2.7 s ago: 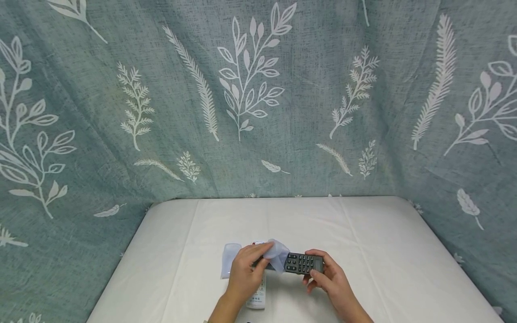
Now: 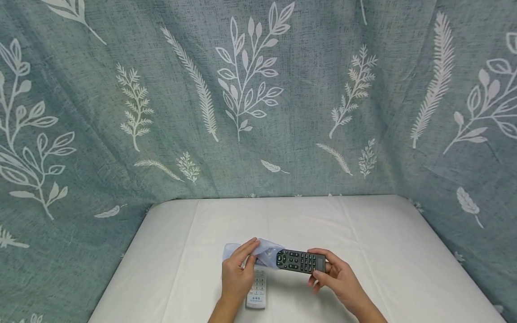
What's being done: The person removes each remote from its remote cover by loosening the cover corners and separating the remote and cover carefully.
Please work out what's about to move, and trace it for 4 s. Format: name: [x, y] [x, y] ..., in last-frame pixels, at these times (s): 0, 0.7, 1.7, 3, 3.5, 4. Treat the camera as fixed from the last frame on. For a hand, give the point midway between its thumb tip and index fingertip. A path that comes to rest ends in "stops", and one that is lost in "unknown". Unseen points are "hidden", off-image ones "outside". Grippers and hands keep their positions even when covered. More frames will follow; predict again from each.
translucent silicone remote cover: [267, 252] [263, 256] [259, 255] [258, 256] [255, 257] [253, 257]
left hand: [263, 245] [259, 248] [255, 246] [253, 248] [250, 248] [249, 248]

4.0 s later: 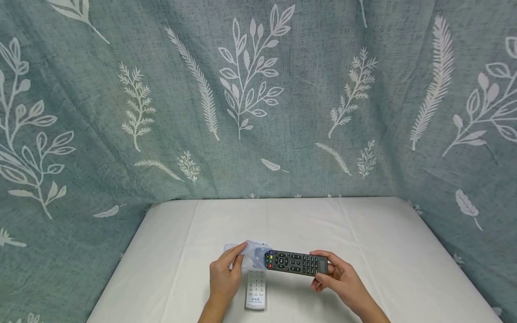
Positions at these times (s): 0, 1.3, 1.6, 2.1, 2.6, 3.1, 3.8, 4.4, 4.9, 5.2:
black remote control: [292, 262] [293, 263] [294, 262] [295, 262] [295, 261] [300, 259] [309, 255] [321, 254] [326, 255] [326, 257]
translucent silicone remote cover: [254, 254] [252, 253] [251, 252] [250, 252] [249, 252] [244, 253] [244, 254] [251, 259] [267, 261] [278, 264]
left hand: [250, 246] [248, 245] [248, 244] [247, 244] [245, 244] [240, 242] [242, 242] [249, 245] [267, 248] [279, 249]
right hand: [317, 259] [319, 259] [319, 260] [319, 260] [320, 260] [326, 257] [335, 256] [342, 257] [345, 259] [344, 263]

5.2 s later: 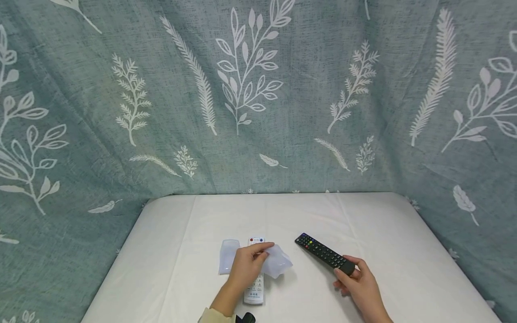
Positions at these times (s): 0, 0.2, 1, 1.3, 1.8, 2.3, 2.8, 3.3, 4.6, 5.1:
black remote control: [324, 253] [323, 254] [317, 263] [318, 265] stops
translucent silicone remote cover: [276, 260] [280, 262] [289, 265] [289, 264] [291, 263] [293, 264] [297, 268] stops
left hand: [277, 246] [281, 246] [290, 248] [290, 248] [291, 247] [292, 249] [298, 251] [301, 252] [299, 264] [299, 268]
right hand: [342, 258] [342, 260] [339, 271] [339, 274] [338, 270] [328, 258] [324, 260] stops

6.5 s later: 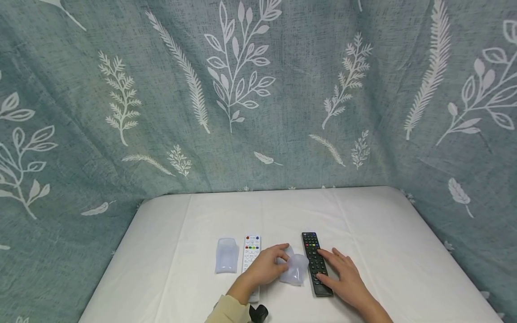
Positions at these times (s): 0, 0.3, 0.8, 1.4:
left hand: [294, 262] [294, 257] [293, 254] [272, 239]

